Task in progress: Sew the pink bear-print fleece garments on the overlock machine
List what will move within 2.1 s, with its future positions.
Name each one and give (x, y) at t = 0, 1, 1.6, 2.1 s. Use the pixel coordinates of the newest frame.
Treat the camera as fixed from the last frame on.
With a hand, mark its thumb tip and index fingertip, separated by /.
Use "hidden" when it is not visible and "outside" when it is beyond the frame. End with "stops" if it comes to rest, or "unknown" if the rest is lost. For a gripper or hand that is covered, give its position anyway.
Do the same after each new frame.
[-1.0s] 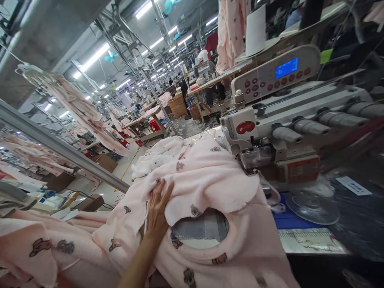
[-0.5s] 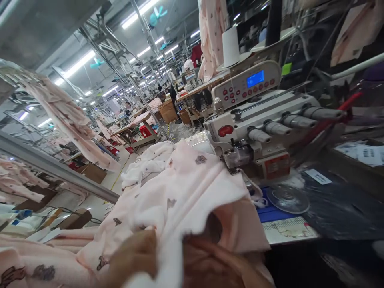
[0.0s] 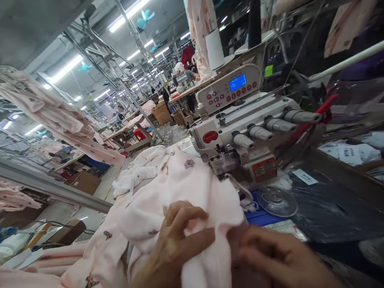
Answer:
pink bear-print fleece garment: (171, 204) (183, 199) (179, 206) (187, 215)
left hand: (209, 230)/(215, 227) (231, 209)/(238, 200) (233, 226)/(242, 211) (259, 249)/(276, 247)

